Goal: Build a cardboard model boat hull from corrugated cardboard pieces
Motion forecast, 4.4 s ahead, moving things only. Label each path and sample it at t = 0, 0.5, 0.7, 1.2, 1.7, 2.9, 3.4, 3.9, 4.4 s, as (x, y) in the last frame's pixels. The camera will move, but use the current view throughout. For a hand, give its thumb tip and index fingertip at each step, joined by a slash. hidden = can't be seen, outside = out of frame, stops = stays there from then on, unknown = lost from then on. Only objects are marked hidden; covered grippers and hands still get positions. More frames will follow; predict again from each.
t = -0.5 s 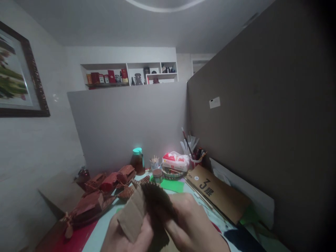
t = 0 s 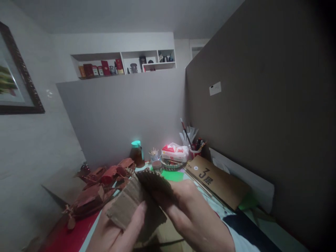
thin ribbed cardboard sheet: (134, 210) (132, 221) (130, 229) (150, 232) (152, 222) (151, 221) (149, 224) (148, 232) (145, 239)
corrugated cardboard piece: (156, 189) (148, 197) (149, 198) (160, 203) (163, 197) (165, 195) (166, 192) (161, 202) (166, 202)
right hand: (160, 192)/(165, 209) (155, 203)/(144, 185) (158, 200)/(142, 185) (154, 205)/(145, 201) (160, 196)/(163, 210) (161, 194)/(165, 209) (162, 195)/(169, 211) (157, 202)/(152, 213) (159, 199)/(167, 219)

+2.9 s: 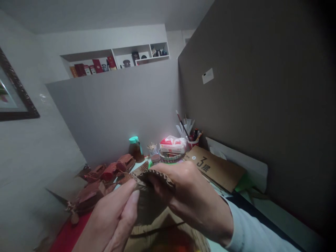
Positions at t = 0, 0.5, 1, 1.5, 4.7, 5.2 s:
thin ribbed cardboard sheet: (146, 204) (145, 207) (143, 214) (139, 220) (132, 194) (129, 195)
corrugated cardboard piece: (159, 179) (160, 177) (155, 187) (160, 185) (161, 174) (177, 174)
left hand: (138, 194)/(147, 186) (143, 190)/(149, 196) (141, 189)/(144, 199) (143, 193)/(143, 205) (123, 183)/(134, 182) (118, 172)/(121, 169)
right hand: (155, 179)/(159, 192) (156, 180)/(163, 194) (150, 186)/(147, 197) (152, 184)/(160, 201) (156, 176)/(149, 177) (176, 134)/(173, 138)

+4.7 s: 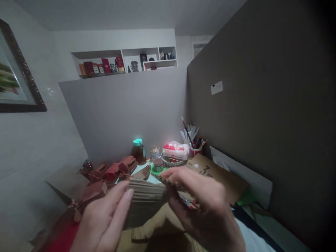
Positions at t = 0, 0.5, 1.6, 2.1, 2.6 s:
thin ribbed cardboard sheet: (143, 203) (136, 201) (138, 210) (138, 216) (131, 182)
corrugated cardboard piece: (172, 186) (186, 187) (159, 191) (154, 178) (181, 166)
left hand: (136, 192)/(144, 191) (126, 177)/(129, 174) (148, 188)/(147, 202) (138, 177)/(143, 186) (112, 173)/(104, 157)
right hand: (168, 188)/(161, 189) (187, 146)/(183, 149) (161, 171)/(154, 173) (162, 171)/(162, 179) (186, 152)/(184, 156)

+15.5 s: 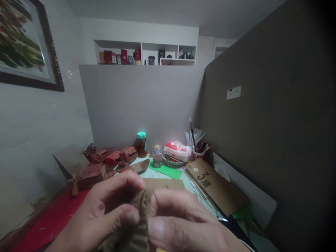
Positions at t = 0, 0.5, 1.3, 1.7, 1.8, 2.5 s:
thin ribbed cardboard sheet: (135, 228) (130, 227) (123, 230) (116, 222) (116, 220) (134, 209)
left hand: (138, 207)/(144, 199) (142, 197)/(148, 197) (143, 187)/(141, 185) (130, 170)/(124, 173) (127, 167)/(119, 170) (136, 192)/(149, 179)
right hand: (150, 239)/(159, 244) (140, 225)/(153, 232) (136, 205)/(136, 222) (129, 204)/(144, 220) (126, 216)/(136, 220) (159, 176)/(164, 195)

